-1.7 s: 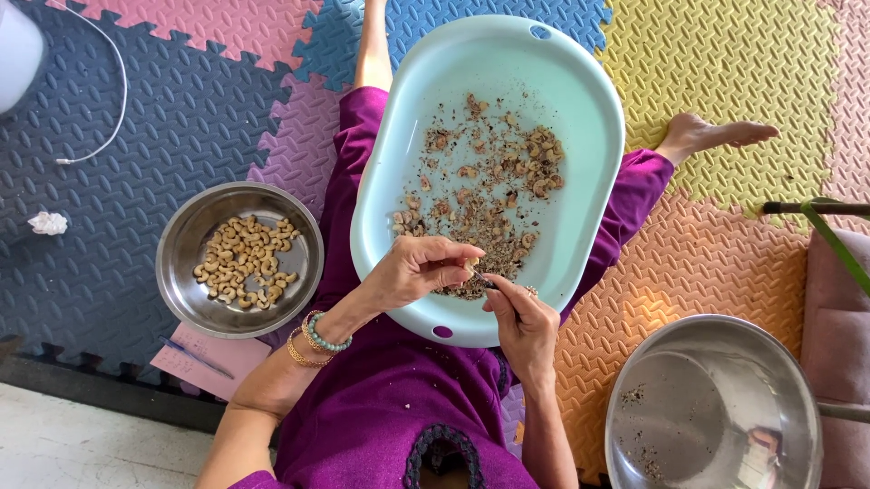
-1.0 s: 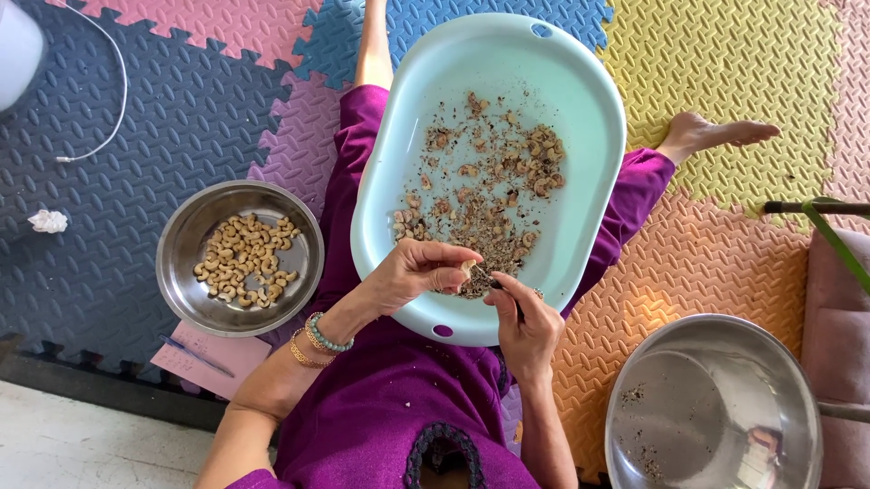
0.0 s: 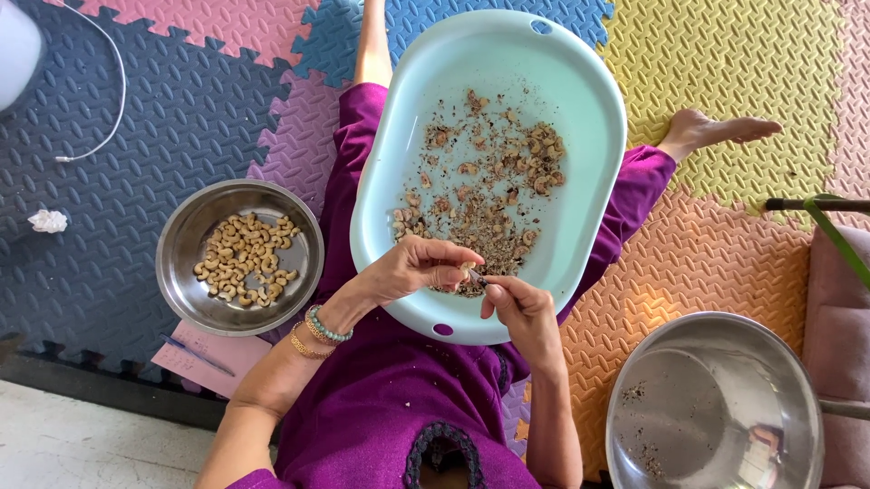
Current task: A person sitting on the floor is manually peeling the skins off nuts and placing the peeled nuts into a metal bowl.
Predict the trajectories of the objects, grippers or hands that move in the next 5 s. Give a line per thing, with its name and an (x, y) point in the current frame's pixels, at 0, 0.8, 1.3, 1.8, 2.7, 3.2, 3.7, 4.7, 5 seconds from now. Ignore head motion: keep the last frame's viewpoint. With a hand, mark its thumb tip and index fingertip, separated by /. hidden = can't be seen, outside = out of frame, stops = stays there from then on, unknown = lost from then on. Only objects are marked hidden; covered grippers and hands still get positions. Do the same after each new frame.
small black-handled knife: (485, 280) (496, 276) (493, 284) (504, 275) (496, 274) (494, 274) (495, 288) (510, 273) (533, 273)
left hand: (457, 276)/(474, 257) (466, 267)/(476, 256) (468, 269)/(479, 254) (467, 264)/(476, 254) (464, 264)/(475, 248) (466, 266)/(474, 248) (472, 276)/(476, 245) (447, 275)/(452, 256) (282, 247)/(278, 208)
right hand: (494, 287)/(479, 282) (474, 279)/(480, 267) (474, 282)/(482, 276) (485, 274)/(491, 259) (500, 281)/(493, 268) (497, 279)/(491, 268) (500, 290)/(482, 295) (487, 281)/(494, 260) (515, 276)/(517, 259)

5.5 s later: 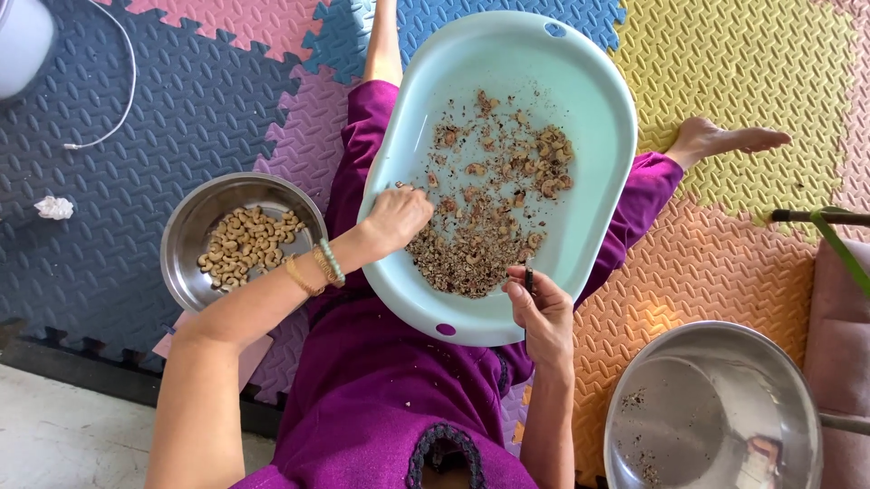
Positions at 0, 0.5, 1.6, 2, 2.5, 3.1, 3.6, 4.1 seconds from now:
small black-handled knife: (529, 280) (508, 274) (490, 289) (488, 297) (485, 300) (489, 299) (496, 296) (488, 294)
cashew nut: hidden (464, 235) (476, 268) (470, 278) (469, 282) (471, 279) (478, 279) (468, 278)
left hand: (408, 210)/(411, 214) (462, 235)/(471, 232) (471, 279)/(484, 259) (467, 285)/(476, 267) (466, 290)/(475, 270) (471, 288)/(478, 267) (477, 287)/(484, 267) (471, 288)/(476, 265)
right hand: (511, 284)/(511, 269) (507, 281)/(493, 270) (494, 295)/(486, 279) (489, 299)/(484, 288) (486, 303)/(480, 293) (491, 301)/(488, 291) (497, 301)/(492, 290) (491, 296)/(490, 285)

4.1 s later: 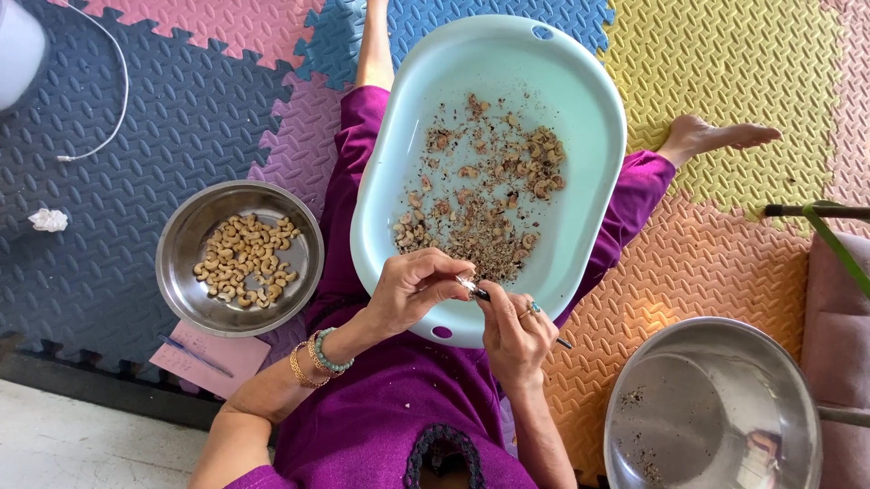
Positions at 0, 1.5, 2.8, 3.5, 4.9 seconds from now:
left hand: (465, 289)/(469, 266) (466, 286)/(470, 266) (465, 292)/(474, 266) (463, 287)/(469, 265) (460, 270)/(465, 254)

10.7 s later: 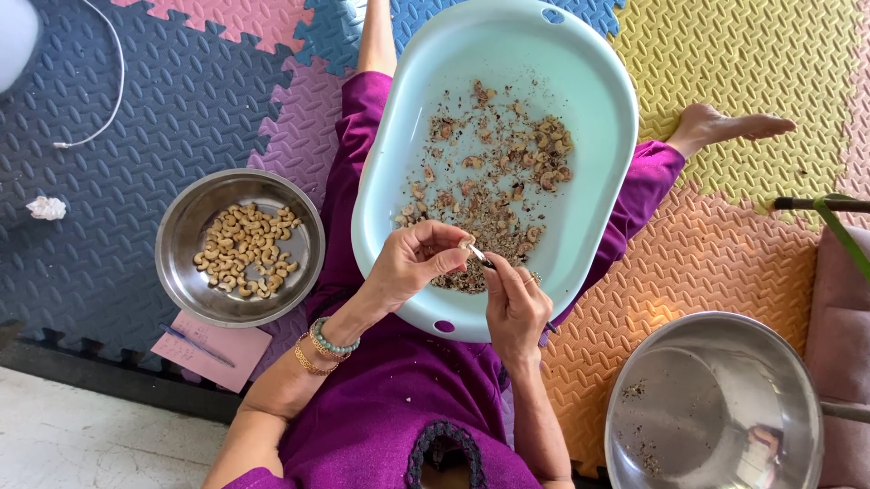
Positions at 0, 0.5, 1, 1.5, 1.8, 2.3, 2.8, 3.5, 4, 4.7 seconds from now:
small black-handled knife: (488, 264) (486, 264) (493, 255) (507, 265) (505, 265) (490, 268) (488, 267) stops

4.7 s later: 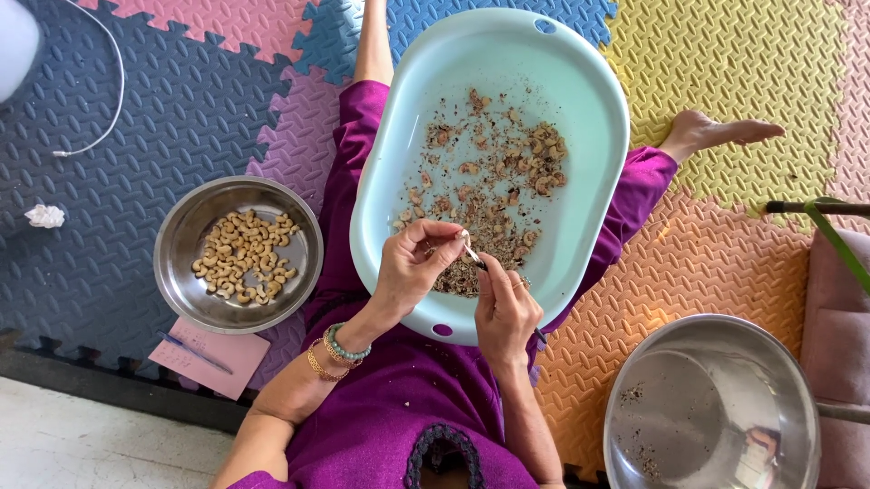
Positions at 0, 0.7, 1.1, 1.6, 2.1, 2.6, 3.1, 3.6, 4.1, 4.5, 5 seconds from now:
small black-handled knife: (483, 265) (487, 266) (488, 266) (487, 267) (484, 267) (489, 271) (485, 267) (489, 275) (488, 272) (499, 254) (491, 270)
cashew nut: (464, 236) (467, 242) (467, 247) (466, 240) (466, 240) (470, 245) (467, 243) (471, 246) (470, 247) (476, 261) (472, 251)
left hand: (462, 245)/(460, 232) (465, 248)/(462, 233) (464, 251)/(463, 237) (462, 245)/(464, 228) (463, 244)/(462, 230) (465, 249)/(467, 235) (462, 247)/(465, 234) (465, 250)/(468, 237) (465, 249)/(468, 237) (471, 264)/(474, 250) (465, 254)/(467, 242)
right hand: (485, 272)/(481, 256) (489, 270)/(483, 257) (490, 270)/(486, 255) (489, 272)/(485, 258) (489, 274)/(486, 257) (490, 277)/(486, 261) (489, 272)/(487, 257) (491, 281)/(486, 267) (490, 278)/(487, 262) (502, 262)/(499, 247) (495, 276)/(489, 262)

